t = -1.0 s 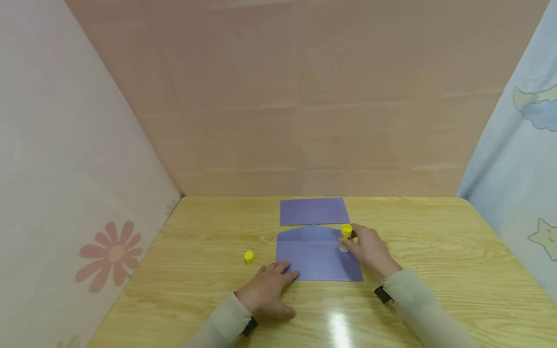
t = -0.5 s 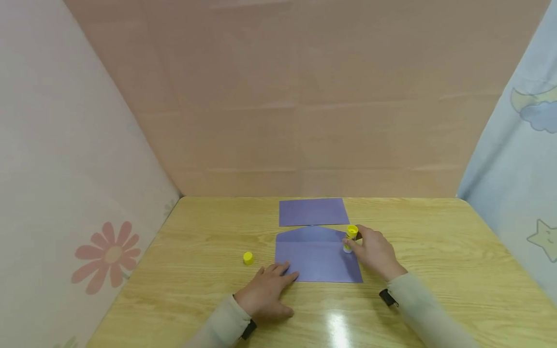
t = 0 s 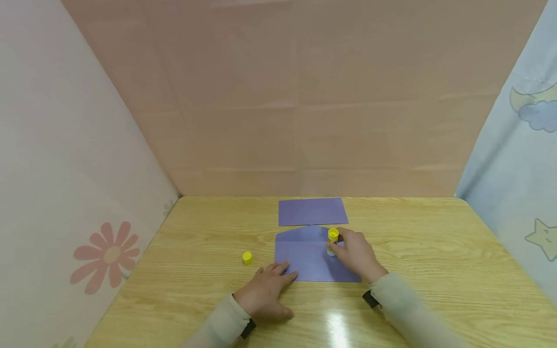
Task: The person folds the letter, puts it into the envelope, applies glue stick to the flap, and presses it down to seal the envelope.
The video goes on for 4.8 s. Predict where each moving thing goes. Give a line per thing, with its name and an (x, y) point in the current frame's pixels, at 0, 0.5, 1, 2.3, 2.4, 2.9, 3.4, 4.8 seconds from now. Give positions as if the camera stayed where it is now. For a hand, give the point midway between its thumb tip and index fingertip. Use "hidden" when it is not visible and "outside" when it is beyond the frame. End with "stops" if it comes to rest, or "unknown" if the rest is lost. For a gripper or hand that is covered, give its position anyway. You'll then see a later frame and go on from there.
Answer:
yellow glue stick: (332, 243) (301, 242) (277, 240) (340, 239) (348, 237) (359, 224) (349, 232) (316, 259)
yellow glue stick cap: (247, 257) (247, 257) (247, 257) (247, 257) (247, 257) (247, 257) (247, 256) (289, 252)
right hand: (336, 247) (302, 247) (276, 243) (344, 244) (351, 242) (364, 227) (357, 237) (320, 264)

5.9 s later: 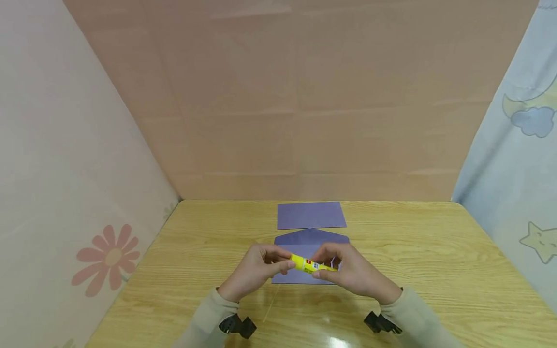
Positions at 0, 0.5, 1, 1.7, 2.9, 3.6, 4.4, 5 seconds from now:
yellow glue stick: (319, 268) (319, 273) (370, 246) (381, 241) stops
yellow glue stick cap: (298, 262) (305, 264) (372, 232) (385, 230) stops
left hand: (299, 264) (304, 265) (292, 254) (293, 257) (299, 268) (303, 269) (308, 272) (291, 273)
right hand: (315, 274) (320, 274) (375, 245) (384, 264) (326, 267) (328, 269) (324, 275) (347, 271)

